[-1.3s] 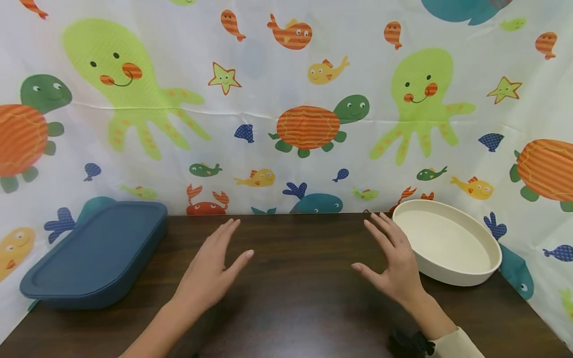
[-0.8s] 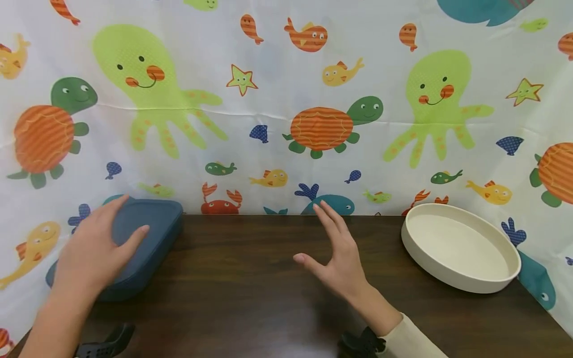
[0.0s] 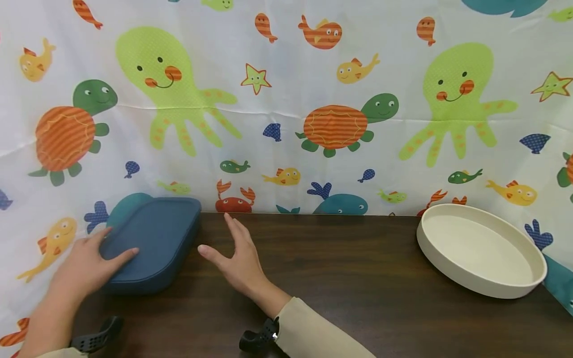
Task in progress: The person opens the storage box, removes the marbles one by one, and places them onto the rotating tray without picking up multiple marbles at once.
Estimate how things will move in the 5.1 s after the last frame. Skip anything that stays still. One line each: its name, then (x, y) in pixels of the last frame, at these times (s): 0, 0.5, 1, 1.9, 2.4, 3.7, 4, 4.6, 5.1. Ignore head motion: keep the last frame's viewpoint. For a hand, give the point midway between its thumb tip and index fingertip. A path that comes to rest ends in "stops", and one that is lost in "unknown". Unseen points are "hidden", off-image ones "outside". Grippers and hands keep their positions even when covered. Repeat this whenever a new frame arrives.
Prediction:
blue storage box: (152, 254) (163, 250) (184, 250) (251, 250) (288, 247) (326, 246) stops
blue box lid: (151, 239) (162, 236) (183, 237) (250, 236) (288, 233) (326, 233) stops
left hand: (109, 236) (123, 238) (149, 239) (218, 239) (253, 235) (300, 245) (309, 254) stops
right hand: (199, 227) (171, 244) (186, 248) (260, 243) (296, 242) (337, 239) (337, 239) (337, 239) (343, 234)

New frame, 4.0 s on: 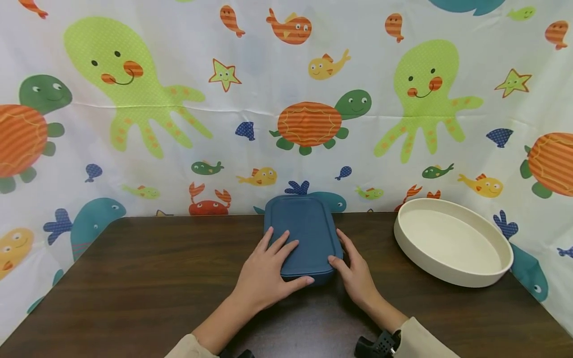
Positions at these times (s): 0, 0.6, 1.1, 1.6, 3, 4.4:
blue box lid: (302, 234) (302, 234) (301, 232) (288, 219) (252, 233) (233, 244)
left hand: (286, 255) (287, 257) (286, 254) (267, 242) (243, 258) (194, 243)

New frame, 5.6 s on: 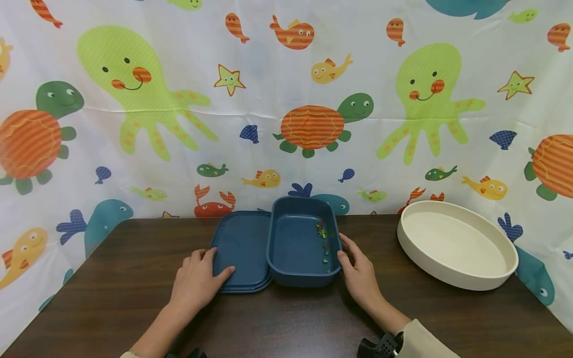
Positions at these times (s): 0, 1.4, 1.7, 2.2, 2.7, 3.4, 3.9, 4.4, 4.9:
round cream rotating tray: (457, 245) (457, 245) (457, 245) (457, 245) (455, 243) (448, 247) (415, 258) (401, 263) (395, 266)
left hand: (209, 256) (254, 231) stops
right hand: (320, 239) (320, 239) (321, 238) (385, 219) (482, 239) (480, 247) (439, 243) (421, 241) (413, 239)

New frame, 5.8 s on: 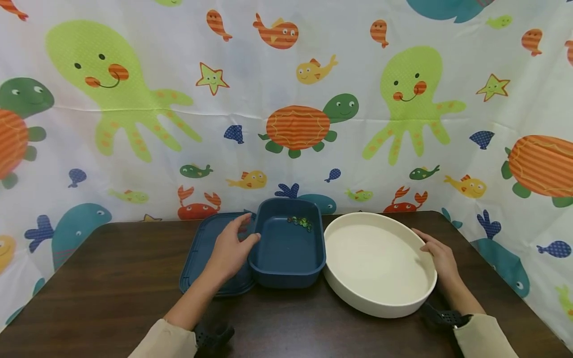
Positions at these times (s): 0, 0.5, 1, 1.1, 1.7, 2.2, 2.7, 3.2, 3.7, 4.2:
left hand: (239, 220) (275, 203) (282, 209) (283, 209) (291, 219) (293, 223) stops

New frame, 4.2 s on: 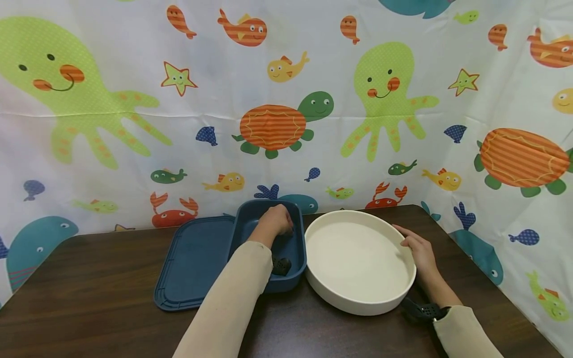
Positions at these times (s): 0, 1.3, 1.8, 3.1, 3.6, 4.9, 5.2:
small glass marble: hidden (307, 218) (329, 223) (360, 255) stops
left hand: (275, 229) (288, 218) (309, 225) (339, 255) (338, 255) (283, 204) (273, 209)

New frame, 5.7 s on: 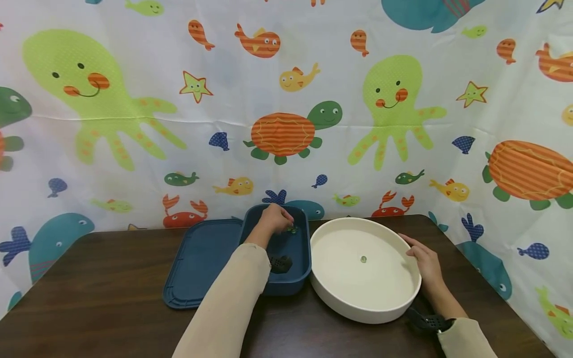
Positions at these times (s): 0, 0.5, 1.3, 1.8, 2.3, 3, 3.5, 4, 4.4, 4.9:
small glass marble: hidden hidden (297, 235) (298, 235) (301, 218) (313, 215) (338, 236) (358, 256) (357, 265) (357, 268)
left hand: (276, 222) (275, 228) (278, 232) (279, 233) (282, 219) (294, 214) (318, 237) (337, 256) (336, 264) (337, 265)

